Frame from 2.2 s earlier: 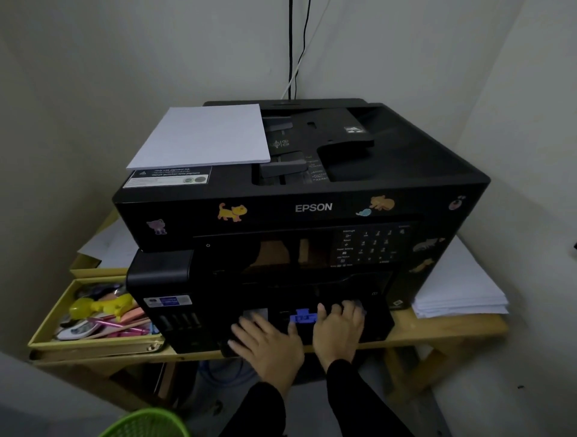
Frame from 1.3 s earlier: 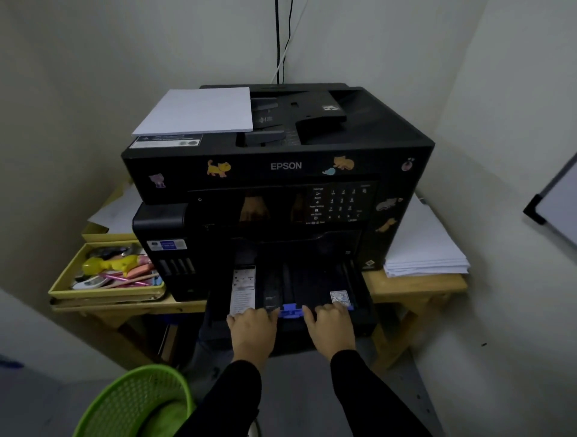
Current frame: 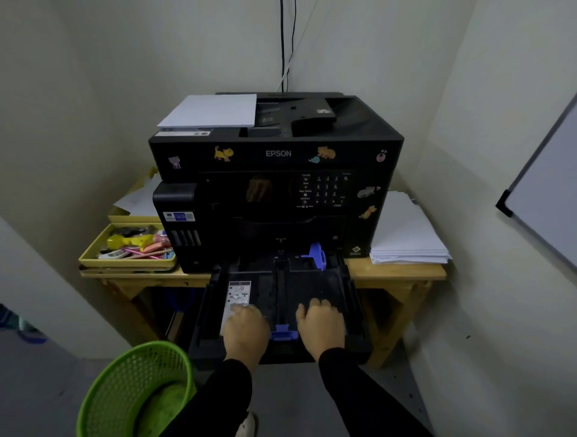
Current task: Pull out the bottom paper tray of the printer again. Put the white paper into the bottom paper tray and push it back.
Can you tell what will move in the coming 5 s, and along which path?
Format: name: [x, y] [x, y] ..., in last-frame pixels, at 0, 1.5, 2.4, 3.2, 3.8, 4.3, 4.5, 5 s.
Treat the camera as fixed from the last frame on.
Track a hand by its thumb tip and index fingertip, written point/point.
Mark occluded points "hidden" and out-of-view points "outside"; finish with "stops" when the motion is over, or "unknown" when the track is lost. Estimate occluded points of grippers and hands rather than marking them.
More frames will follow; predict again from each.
thin stack of white paper: [212, 111] [220, 111] [211, 45] [245, 88] [282, 276] [285, 307] [286, 306] [281, 287]
left hand: [260, 314]/[247, 308] [201, 122]/[188, 121] [173, 88]/[170, 80] [187, 114]/[193, 99] [237, 305]/[238, 290] [238, 318]/[235, 321] [237, 319]/[235, 321] [243, 288]/[237, 294]
right hand: [298, 310]/[309, 321] [246, 99]/[250, 103] [243, 88]/[250, 76] [295, 116]/[286, 104] [323, 307]/[317, 289] unknown

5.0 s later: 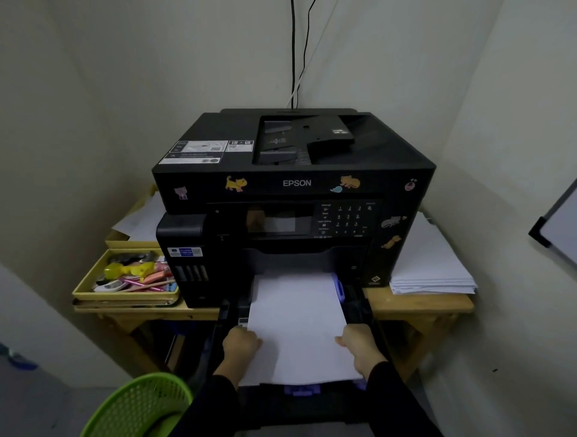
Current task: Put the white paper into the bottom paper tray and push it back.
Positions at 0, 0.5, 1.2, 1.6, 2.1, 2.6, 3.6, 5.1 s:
black printer paper tray: [302, 356] [302, 356] [302, 356] [302, 356] [299, 349] [297, 339] [295, 306] [297, 274]
thin stack of white paper: [298, 326] [296, 325] [295, 325] [296, 325] [297, 326] [293, 297] [293, 297] hidden
left hand: [254, 327]/[248, 333] [251, 329]/[244, 325] [274, 384]/[256, 320] [290, 402]/[280, 340] [284, 409]/[290, 351] [286, 382]/[291, 330] [276, 318]/[226, 321] [250, 242]/[254, 269]
right hand: [343, 342]/[340, 340] [341, 328]/[343, 324] [324, 386]/[329, 320] [316, 399]/[315, 338] [326, 405]/[309, 351] [321, 369]/[309, 329] [320, 300]/[357, 285] [345, 251]/[335, 266]

